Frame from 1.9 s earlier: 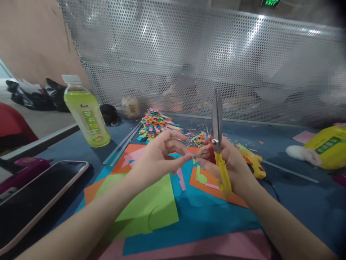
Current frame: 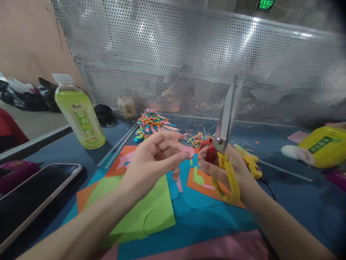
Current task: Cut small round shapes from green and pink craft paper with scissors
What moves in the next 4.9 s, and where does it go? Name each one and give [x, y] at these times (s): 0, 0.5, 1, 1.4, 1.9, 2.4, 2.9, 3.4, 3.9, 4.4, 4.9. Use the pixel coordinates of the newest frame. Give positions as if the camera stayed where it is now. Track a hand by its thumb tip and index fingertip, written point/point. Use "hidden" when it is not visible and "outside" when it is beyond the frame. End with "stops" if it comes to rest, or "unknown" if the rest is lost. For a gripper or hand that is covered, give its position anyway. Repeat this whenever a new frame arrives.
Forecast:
scissors with yellow and red handles: [221, 144] [202, 165] [202, 166] [202, 167] [203, 166] [203, 165] [215, 143] [209, 149] [208, 147] stops
small round pink paper piece: [190, 152] [180, 146] [179, 147] [179, 147] [178, 147] [177, 146] [189, 157] stops
left hand: [190, 154]/[183, 139] [179, 145]/[169, 132] [179, 147]/[169, 134] [180, 147]/[169, 133] [180, 147]/[167, 131] [179, 147]/[168, 130] [190, 158]/[183, 140] [188, 156]/[182, 139] [188, 160]/[186, 142] [190, 161]/[186, 145] [189, 158]/[184, 146]
right hand: [194, 164]/[208, 157] [188, 181]/[197, 174] unknown

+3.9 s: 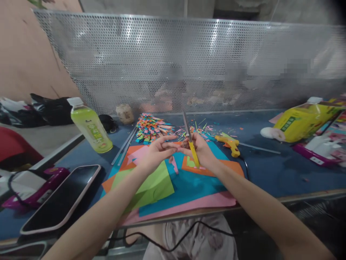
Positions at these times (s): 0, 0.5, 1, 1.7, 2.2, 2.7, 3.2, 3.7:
scissors with yellow and red handles: [190, 139] [192, 139] [191, 139] [192, 139] [195, 136] [184, 148] [183, 155] [182, 155]
small round pink paper piece: [178, 148] [180, 148] [179, 148] [180, 148] [180, 147] [173, 144] [166, 139] [166, 139]
left hand: [178, 150]/[176, 138] [180, 151]/[176, 140] [179, 149]/[175, 141] [179, 148]/[174, 139] [179, 148]/[175, 138] [171, 144]/[166, 138] [165, 138]/[161, 139] [165, 139]/[163, 143]
right hand: [177, 150]/[189, 142] [179, 148]/[189, 141] [179, 149]/[190, 142] [180, 149]/[190, 142] [181, 149]/[190, 141] [174, 158]/[182, 154] [173, 167]/[178, 159] [173, 169]/[179, 163]

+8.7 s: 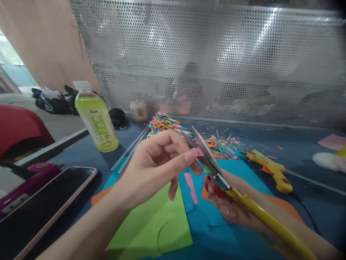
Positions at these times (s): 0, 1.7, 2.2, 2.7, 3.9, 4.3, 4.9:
small round pink paper piece: [199, 152] [196, 149] [192, 151] [191, 145] [193, 147] [193, 147] [189, 148]
left hand: [197, 154]/[188, 160] [191, 147]/[186, 156] [192, 143]/[180, 155] [195, 149]/[193, 160] [196, 152]/[193, 159] [195, 152]/[192, 159] [191, 148]/[191, 159]

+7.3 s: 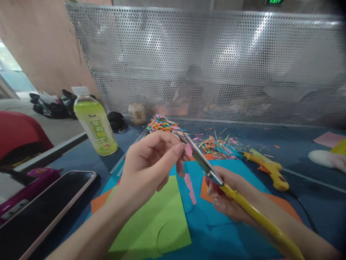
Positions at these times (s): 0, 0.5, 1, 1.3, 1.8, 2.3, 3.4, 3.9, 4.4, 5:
left hand: [184, 144]/[184, 153] [189, 149]/[186, 161] [186, 148]/[185, 160] [185, 148]/[185, 158] [184, 146]/[183, 157] [190, 149]/[189, 160] [185, 146]/[185, 158] [178, 144]/[177, 157] [181, 143]/[178, 153] [186, 150]/[185, 161]
right hand: [207, 173]/[208, 188] [206, 192]/[215, 191] [206, 176]/[210, 186] [207, 173]/[210, 187] [206, 181]/[212, 187] [203, 186]/[211, 193] [203, 194]/[217, 191] [202, 197]/[213, 190] [204, 202]/[216, 194] [206, 199]/[217, 195]

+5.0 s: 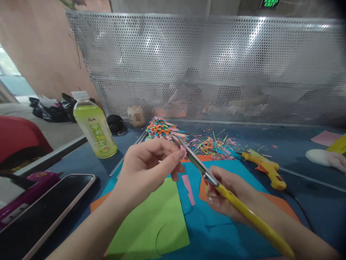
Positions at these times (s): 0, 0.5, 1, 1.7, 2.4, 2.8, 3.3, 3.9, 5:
left hand: [183, 152]/[181, 163] [188, 151]/[182, 164] [182, 150]/[179, 162] [176, 148]/[176, 157] [178, 149]/[176, 159] [183, 151]/[181, 162] [178, 149]/[177, 158] [175, 145]/[174, 154] [181, 146]/[178, 154]

